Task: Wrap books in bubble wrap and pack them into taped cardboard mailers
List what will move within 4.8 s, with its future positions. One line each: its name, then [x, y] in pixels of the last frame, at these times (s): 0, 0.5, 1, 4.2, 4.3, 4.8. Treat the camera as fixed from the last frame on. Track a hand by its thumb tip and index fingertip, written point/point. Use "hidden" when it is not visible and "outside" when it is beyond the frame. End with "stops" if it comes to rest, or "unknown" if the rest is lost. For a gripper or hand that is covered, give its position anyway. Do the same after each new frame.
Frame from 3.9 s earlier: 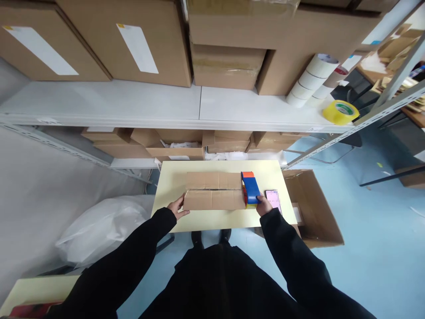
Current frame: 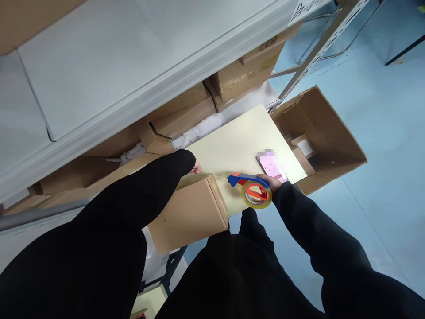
small brown cardboard mailer box: [189, 214] [187, 216] [185, 220] [181, 219] [180, 219] [185, 209]
blue and orange tape dispenser with yellow tape: [253, 190] [253, 191] hidden [269, 184] [269, 185] [252, 185]

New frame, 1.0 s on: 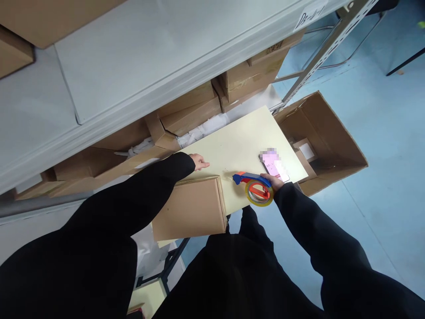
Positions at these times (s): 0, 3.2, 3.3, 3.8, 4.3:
small brown cardboard mailer box: [189, 208] [185, 206] [184, 207] [189, 199] [190, 215]
blue and orange tape dispenser with yellow tape: hidden [271, 180] [271, 182] [254, 181] [238, 180]
left hand: [209, 170]/[203, 169] [193, 174]/[188, 164] [192, 174]/[187, 164] [175, 166]/[163, 166] [197, 196]/[204, 179]

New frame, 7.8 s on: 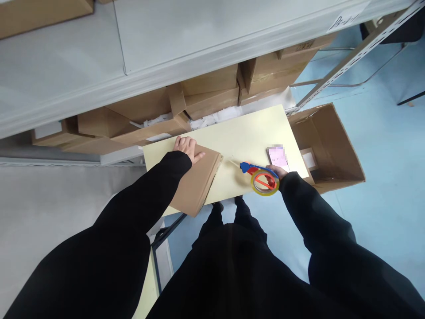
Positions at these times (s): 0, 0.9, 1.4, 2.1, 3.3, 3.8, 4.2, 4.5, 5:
small brown cardboard mailer box: [195, 180] [196, 177] [195, 177] [193, 175] [195, 171] [199, 172] [197, 173] [198, 171] [194, 169]
blue and orange tape dispenser with yellow tape: [262, 178] [229, 161] [235, 158] [252, 175] hidden hidden hidden [256, 156] [262, 132]
left hand: [204, 154]/[196, 145] [187, 150]/[185, 143] [205, 167]/[207, 155] [205, 166]/[206, 155] [198, 151]/[194, 143] [199, 150]/[194, 142] [196, 150]/[193, 139] [189, 152]/[181, 133] [174, 164]/[163, 161]
right hand: [265, 167]/[266, 171] [232, 150]/[231, 154] [240, 148]/[241, 154] [256, 164]/[251, 167] unknown

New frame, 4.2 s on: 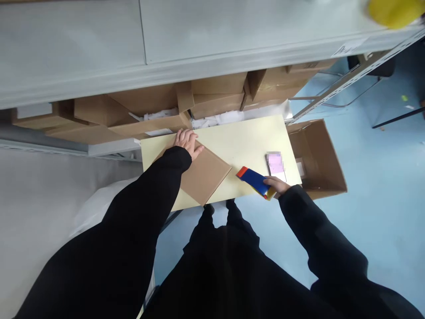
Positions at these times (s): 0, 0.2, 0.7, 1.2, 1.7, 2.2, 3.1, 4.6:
small brown cardboard mailer box: [201, 172] [201, 169] [200, 165] [198, 164] [199, 164] [198, 168] [207, 173] [218, 160]
blue and orange tape dispenser with yellow tape: hidden [259, 160] [269, 137] outside outside [264, 6] stops
left hand: [202, 148]/[199, 138] [195, 150]/[188, 131] [178, 161]/[166, 157] [172, 171]/[162, 171] [172, 178]/[164, 174] [147, 159]/[172, 165] [154, 184]/[160, 168] [196, 179]/[182, 152]

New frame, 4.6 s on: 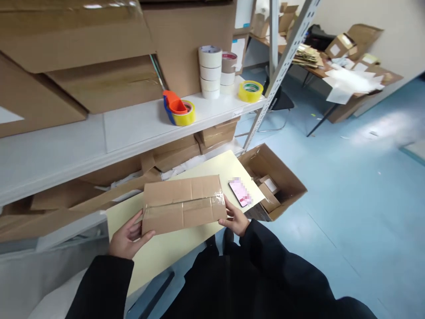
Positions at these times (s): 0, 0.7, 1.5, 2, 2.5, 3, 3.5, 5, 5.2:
small brown cardboard mailer box: [184, 205] [288, 174] [285, 187] [279, 191] stops
left hand: [156, 230]/[143, 210] [275, 171]/[274, 155] [266, 169]/[258, 156] [194, 244]/[188, 238] [156, 283]/[150, 274] outside outside outside outside
right hand: [220, 224]/[224, 195] [321, 204]/[331, 191] [290, 193]/[291, 183] [245, 206]/[243, 196] [230, 202]/[228, 193] [158, 278]/[149, 278] outside outside outside

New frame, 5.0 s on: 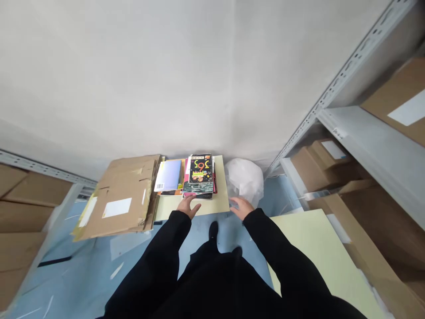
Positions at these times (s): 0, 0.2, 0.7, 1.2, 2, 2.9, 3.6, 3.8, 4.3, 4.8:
black book with 365 on the cover: [201, 168] [201, 168] [201, 170] [201, 170] [213, 176] [298, 274] [358, 312] [352, 293] [350, 275] [357, 281]
left hand: [198, 205]/[196, 198] [195, 192]/[190, 184] [193, 180]/[190, 178] [196, 179]/[193, 178] [200, 170]/[203, 160] [280, 260]/[279, 256] [335, 300]/[320, 285] [328, 281]/[316, 271] [324, 254]/[317, 249] [323, 253]/[320, 252]
right hand: [232, 209]/[229, 200] [217, 195]/[217, 185] [209, 182]/[212, 177] [210, 181]/[213, 177] [223, 171]/[222, 167] [326, 304]/[318, 284] outside outside/[376, 315] outside/[407, 311] outside

